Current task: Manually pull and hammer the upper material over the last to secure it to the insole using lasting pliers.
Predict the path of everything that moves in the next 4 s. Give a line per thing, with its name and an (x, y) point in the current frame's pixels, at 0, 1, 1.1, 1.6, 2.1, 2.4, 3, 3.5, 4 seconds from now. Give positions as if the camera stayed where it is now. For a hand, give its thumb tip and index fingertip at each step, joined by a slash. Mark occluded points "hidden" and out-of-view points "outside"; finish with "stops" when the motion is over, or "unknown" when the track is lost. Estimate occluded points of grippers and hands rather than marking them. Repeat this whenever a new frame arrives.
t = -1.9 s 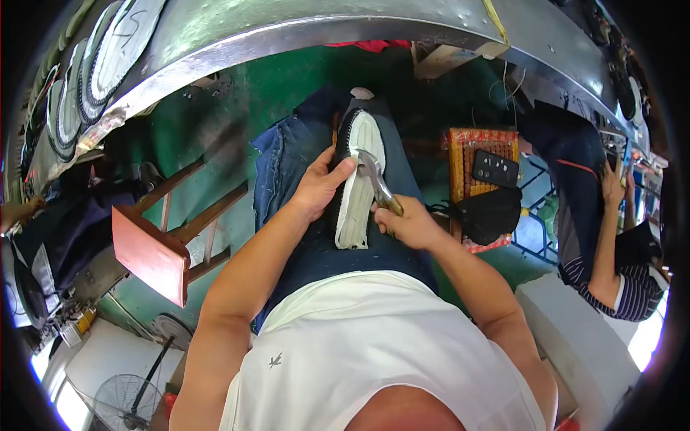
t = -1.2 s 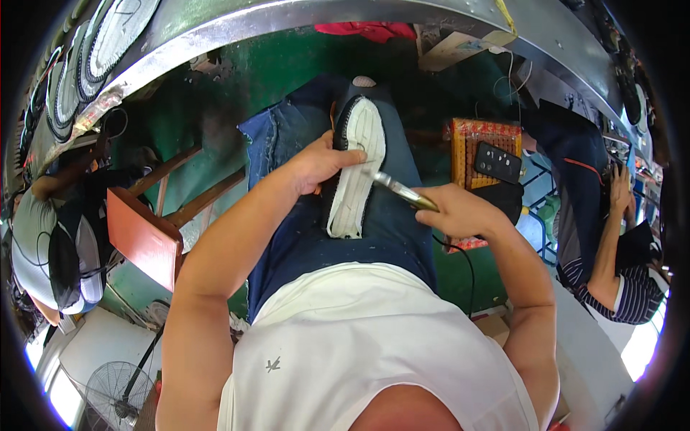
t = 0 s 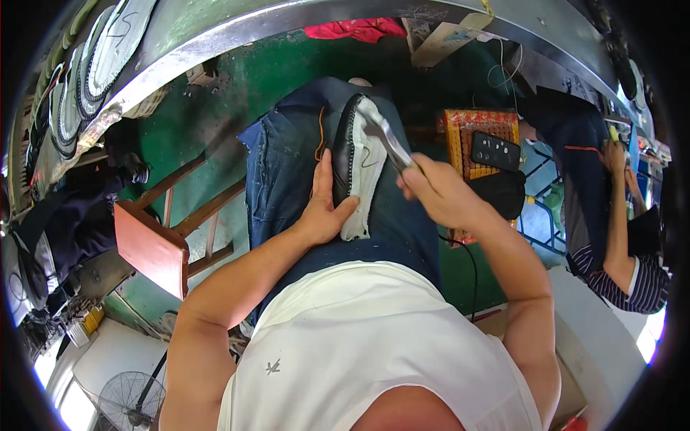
lasting pliers with yellow handles: (395, 149) outside outside outside stops
right hand: (404, 179)/(412, 189) (411, 17)/(423, 5) outside (368, 218)/(383, 231) (381, 168)/(371, 183) (345, 130)/(333, 120) (341, 136)/(329, 140) (386, 143)/(385, 151) (345, 143)/(351, 141)

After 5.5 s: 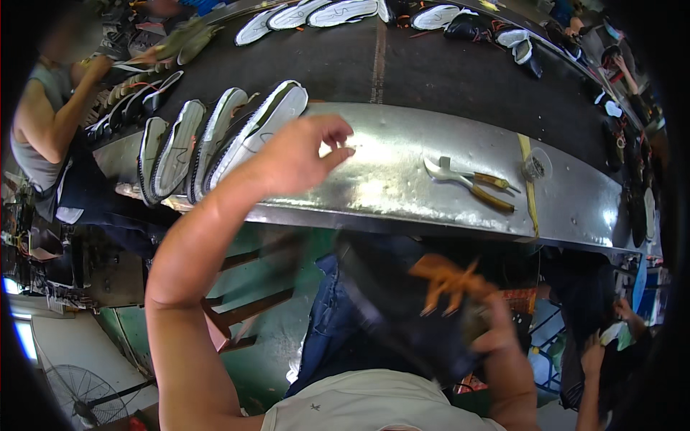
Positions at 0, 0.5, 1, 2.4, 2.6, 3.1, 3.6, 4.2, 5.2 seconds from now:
lasting pliers with yellow handles: (470, 182) (470, 182) (470, 182) (481, 218) (437, 335) (417, 325) (419, 328) (434, 295) (423, 333)
black shoe with orange laces: (412, 304) (532, 103) (535, 102) hidden hidden hidden hidden hidden hidden
black shoe with black laces: (388, 11) (388, 11) (383, 14) (382, 344) (384, 340) (387, 339) (390, 337) (406, 345) (398, 381)
black shoe with white insole: (343, 12) (343, 12) (348, 16) (324, 191) stops
left hand: (343, 153)/(340, 139) (319, 39)/(299, 25) (334, 30)/(314, 34) (387, 322)/(375, 280) (380, 310)/(383, 282) (384, 305)/(386, 282) (389, 304)/(392, 281) (390, 334)/(389, 298) (396, 385)/(391, 335)
right hand: (473, 342)/(455, 281) (538, 101)/(542, 101) (378, 17)/(391, 21) (474, 244)/(476, 229) (435, 349)/(427, 344) (413, 344)/(414, 346) (419, 348)/(426, 342) (411, 335)/(416, 304) (407, 361)/(404, 336)

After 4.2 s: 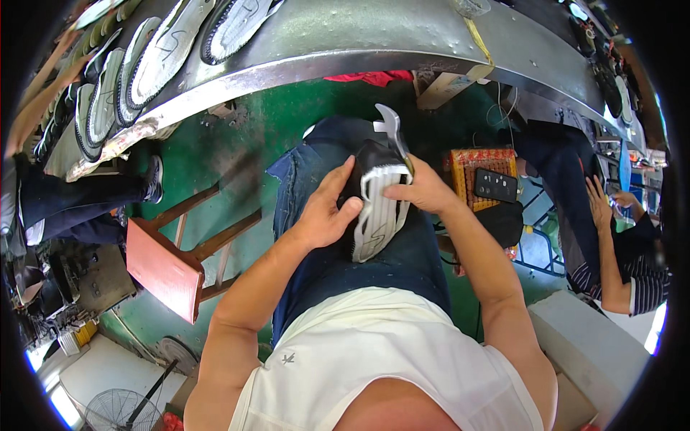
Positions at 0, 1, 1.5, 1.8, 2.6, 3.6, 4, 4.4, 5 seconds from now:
lasting pliers with yellow handles: (399, 145) (391, 172) (409, 147) (391, 204) (399, 195) (413, 170) (411, 186) (397, 231) (380, 220)
black shoe with black laces: (377, 203) (371, 233) (362, 212) (362, 206) (359, 202) (365, 196) (369, 204) (379, 204) (368, 189)
left hand: (358, 198)/(348, 159) (374, 249)/(351, 181) (366, 201)/(353, 151) (349, 172)/(345, 142) (351, 166)/(351, 145) (357, 180)/(352, 156) (350, 226)/(350, 180) (366, 243)/(343, 195) (334, 192)/(338, 183)
right hand: (383, 196)/(382, 162) (379, 210)/(371, 188) (394, 171)/(398, 172) (394, 225)/(383, 226) (401, 212)/(410, 217) (392, 192)/(404, 191) (401, 214)/(411, 198) (413, 245)/(405, 227) (393, 236)/(395, 223)

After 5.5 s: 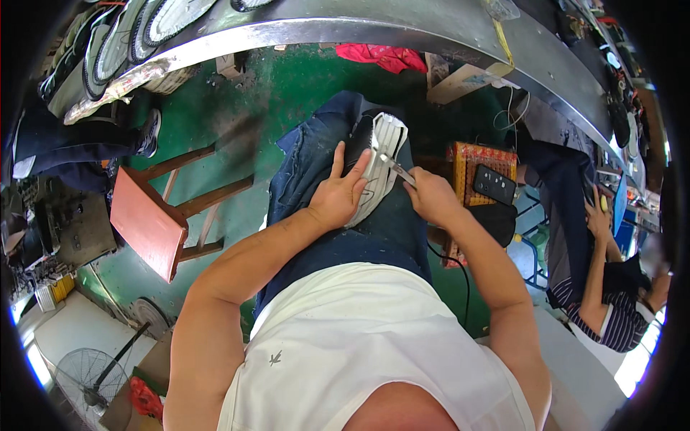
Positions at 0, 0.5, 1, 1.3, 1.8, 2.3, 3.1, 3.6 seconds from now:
lasting pliers with yellow handles: (401, 172) (395, 149) (423, 176) (434, 190) (397, 193) (389, 164) (403, 183) (388, 175)
black shoe with black laces: (374, 167) (375, 168) (375, 157) (364, 159) (366, 179) (376, 187) (376, 179) (368, 178)
left hand: (359, 179)/(361, 149) (361, 191)/(368, 159) (343, 201)/(340, 144) (392, 138)/(379, 106) (346, 176)/(344, 174) (361, 177)/(356, 176) (362, 170)/(351, 180) (350, 148)/(371, 151)
right hand: (407, 183)/(414, 175) (398, 171)/(407, 173) (412, 202)/(415, 202) (426, 215)/(420, 197) (408, 222)/(404, 198) (403, 190)/(402, 176) (416, 212)/(420, 208) (395, 196)/(408, 195)

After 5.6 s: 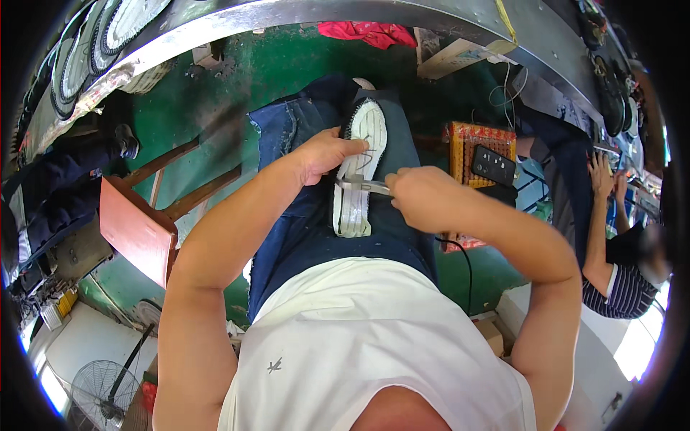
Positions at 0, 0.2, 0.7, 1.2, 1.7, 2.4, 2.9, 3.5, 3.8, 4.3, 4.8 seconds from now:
lasting pliers with yellow handles: (374, 187) (366, 187) (372, 206) (380, 233) (390, 170) outside stops
black shoe with black laces: (357, 169) (350, 166) (359, 162) (363, 164) (361, 165) (343, 157) (344, 157) (343, 152) (341, 155) (345, 153) (347, 150)
left hand: (369, 146)/(362, 140) (353, 145)/(349, 137) (364, 154)/(351, 132) (361, 190)/(332, 147) (361, 195)/(333, 142) (311, 148)/(315, 133) (324, 167)/(329, 156) (338, 132)/(340, 127) (367, 133)/(369, 142) (341, 137)/(343, 118) (303, 140)/(322, 147)
right hand: (403, 194)/(401, 177) (380, 204)/(386, 197) (387, 216)/(391, 210) (402, 241)/(402, 235) (388, 178)/(397, 188) (404, 127)/(407, 124) (389, 147)/(384, 159) (375, 126)/(371, 120) (356, 112)/(351, 101) (373, 132)/(359, 131) (370, 130)/(366, 121)

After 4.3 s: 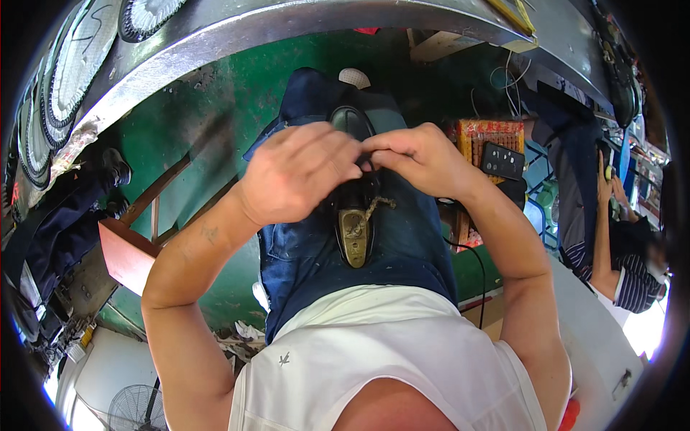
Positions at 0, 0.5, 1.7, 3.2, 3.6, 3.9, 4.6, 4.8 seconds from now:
lasting pliers with yellow handles: (512, 13) (512, 13) (512, 13) outside (505, 64) (435, 195) (373, 175) (384, 185)
black shoe with white insole: (151, 16) (151, 16) (151, 16) (344, 163) (356, 190) (354, 185) (341, 200) (342, 201)
left hand: (346, 174)/(347, 155) (304, 182)/(326, 185) (314, 220)/(319, 208) (312, 258)/(262, 182) (391, 152)/(360, 119) (347, 132)/(336, 88) (319, 148)/(317, 113) (320, 144)/(318, 116)
right hand: (382, 162)/(365, 160) (376, 155)/(371, 144) (399, 198)/(398, 183) outside (501, 104)/(506, 63) (430, 221)/(420, 204) (383, 197)/(386, 183) (411, 211)/(412, 199)

